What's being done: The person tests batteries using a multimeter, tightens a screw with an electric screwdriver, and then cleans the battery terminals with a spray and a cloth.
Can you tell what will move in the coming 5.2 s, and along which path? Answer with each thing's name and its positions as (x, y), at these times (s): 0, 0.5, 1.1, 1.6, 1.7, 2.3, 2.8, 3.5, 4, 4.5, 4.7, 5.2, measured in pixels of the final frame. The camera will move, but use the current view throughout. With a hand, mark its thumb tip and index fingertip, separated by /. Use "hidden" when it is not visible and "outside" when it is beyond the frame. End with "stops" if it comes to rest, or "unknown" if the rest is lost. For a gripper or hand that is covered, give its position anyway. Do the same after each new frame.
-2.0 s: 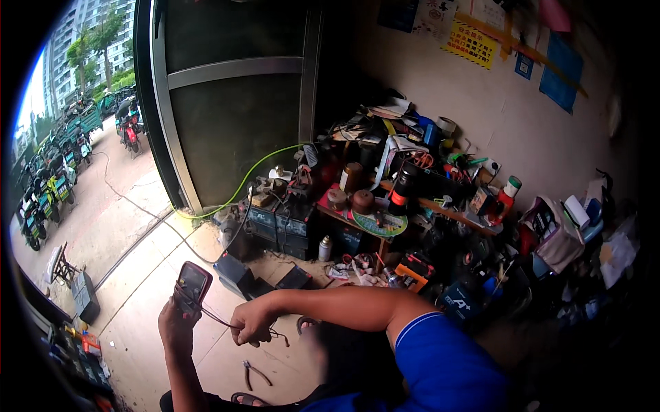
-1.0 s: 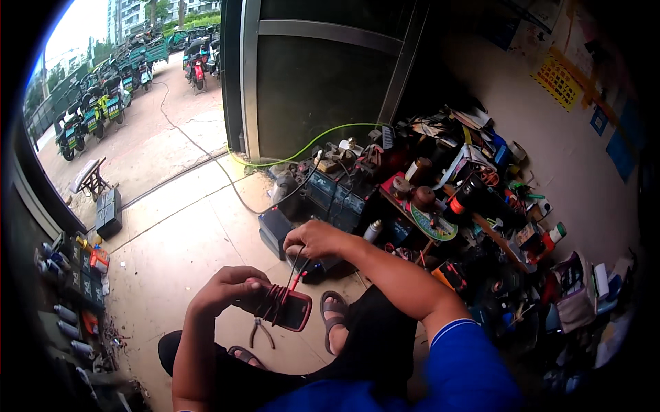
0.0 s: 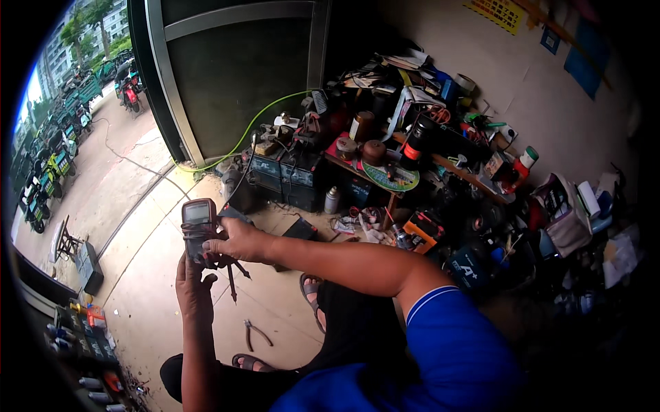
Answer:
red and black multimeter with leads: (200, 231) (389, 179) (406, 181) (397, 177) (397, 177) (397, 177) (397, 177) hidden hidden hidden hidden hidden
cutting pliers: (254, 333) (254, 333) (254, 333) (253, 331) (253, 328) (346, 263) (356, 267) hidden hidden hidden hidden hidden
left hand: (190, 257)/(197, 247) (201, 281)/(206, 278) (236, 318)/(227, 323) (265, 341)/(250, 342) (265, 338)/(255, 340) (260, 305)/(253, 290) (137, 391)/(139, 386) (274, 401)/(272, 397) (253, 384)/(253, 382) (242, 394)/(242, 393) (244, 402)/(244, 401) (190, 382)/(186, 381)
right hand: (203, 245)/(203, 232) (392, 177)/(389, 179) (413, 181)/(411, 186) (341, 267)/(341, 260) (308, 289)/(306, 284) (347, 273)/(350, 271) (321, 310)/(321, 302) (292, 249)/(292, 249) (247, 231)/(257, 204) (250, 229)/(260, 204) (256, 219)/(260, 207) (249, 230)/(254, 203)

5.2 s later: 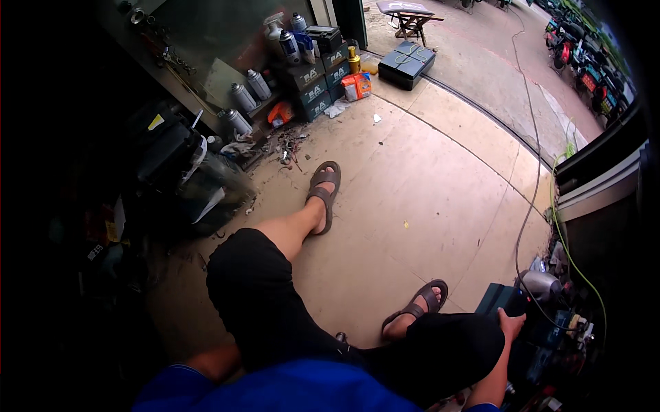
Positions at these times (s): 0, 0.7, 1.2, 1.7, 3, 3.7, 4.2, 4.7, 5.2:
black battery with red and blue terminals: (505, 302) (470, 219) (431, 173) stops
left hand: (320, 243)/(319, 233) (324, 226)/(323, 220) (312, 143)/(305, 132) (305, 155)/(301, 144) (294, 145)/(288, 138) (296, 173)/(289, 177) (288, 162)/(284, 160) (292, 142)/(290, 142) (281, 150)/(281, 150)
right hand: (500, 312)/(525, 313) (469, 232)/(484, 225) (426, 190)/(452, 179) (429, 193)/(456, 182) stops

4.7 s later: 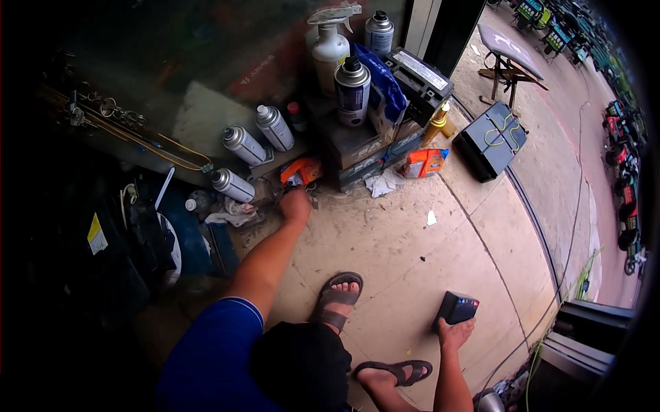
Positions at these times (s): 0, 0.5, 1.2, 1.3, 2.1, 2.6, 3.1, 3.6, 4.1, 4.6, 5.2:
aerosol can with dark purple label: (352, 92) (352, 92) (352, 92) (352, 92) (383, 279) (427, 281) (426, 295) stops
blue and white wet wipes pack: (384, 91) (384, 91) (384, 91) (384, 91) (384, 91) (384, 91) (370, 66) (409, 205) (370, 268) (381, 273) (381, 273)
black battery with white label: (419, 82) (419, 82) (419, 82) (419, 82) (419, 82) (419, 82) (419, 82) (419, 82) (419, 82) (418, 89) (480, 252)
white trigger spray bottle: (330, 56) (330, 56) (330, 56) (330, 56) (330, 56) (330, 56) (330, 56) (330, 56) (330, 56) (330, 56) (383, 82)
left hand: (306, 195)/(303, 193) (290, 203)/(289, 201) (326, 175)/(311, 155) (341, 144)/(317, 115) (376, 289)/(388, 256) (395, 152)/(391, 108) (381, 99)/(390, 96) (414, 222)/(415, 223) (378, 292)/(387, 288) (339, 98)/(309, 74) (401, 120)/(373, 78)
right hand: (444, 320)/(476, 318) (441, 318)/(474, 316) (441, 318)/(476, 317) (441, 319)/(476, 317) (389, 305)/(434, 249) (417, 281)/(439, 271) (418, 293)/(438, 285) (417, 305)/(439, 290) (431, 159)/(464, 125) (421, 116)/(446, 92) (471, 260)/(492, 262)

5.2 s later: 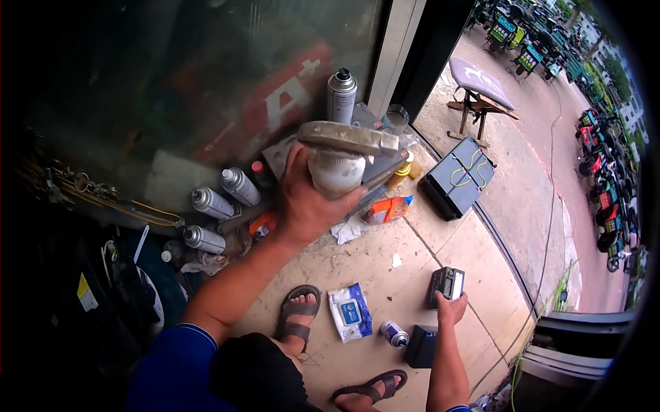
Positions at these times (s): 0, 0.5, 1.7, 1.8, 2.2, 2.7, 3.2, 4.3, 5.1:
black battery with white label: (447, 286) (444, 292) (448, 290) (448, 290) (449, 288) (452, 286) (455, 288) (457, 280) (490, 306)
white trigger spray bottle: (337, 165) (353, 276) stops
silver aerosol can: (341, 98) (341, 98) (341, 98) (341, 98) (341, 98) (341, 98) (342, 88) (400, 267) (403, 268)
left hand: (358, 190)/(330, 149) (354, 289)/(349, 261) (305, 236)/(283, 218) (303, 229)/(278, 209) (307, 216)/(279, 186) (305, 207)/(277, 179) (351, 100)/(326, 91) (386, 275)/(399, 260) (325, 242)/(329, 219)
right hand: (439, 294)/(460, 294) (429, 306)/(452, 299) (427, 308)/(450, 302) stops

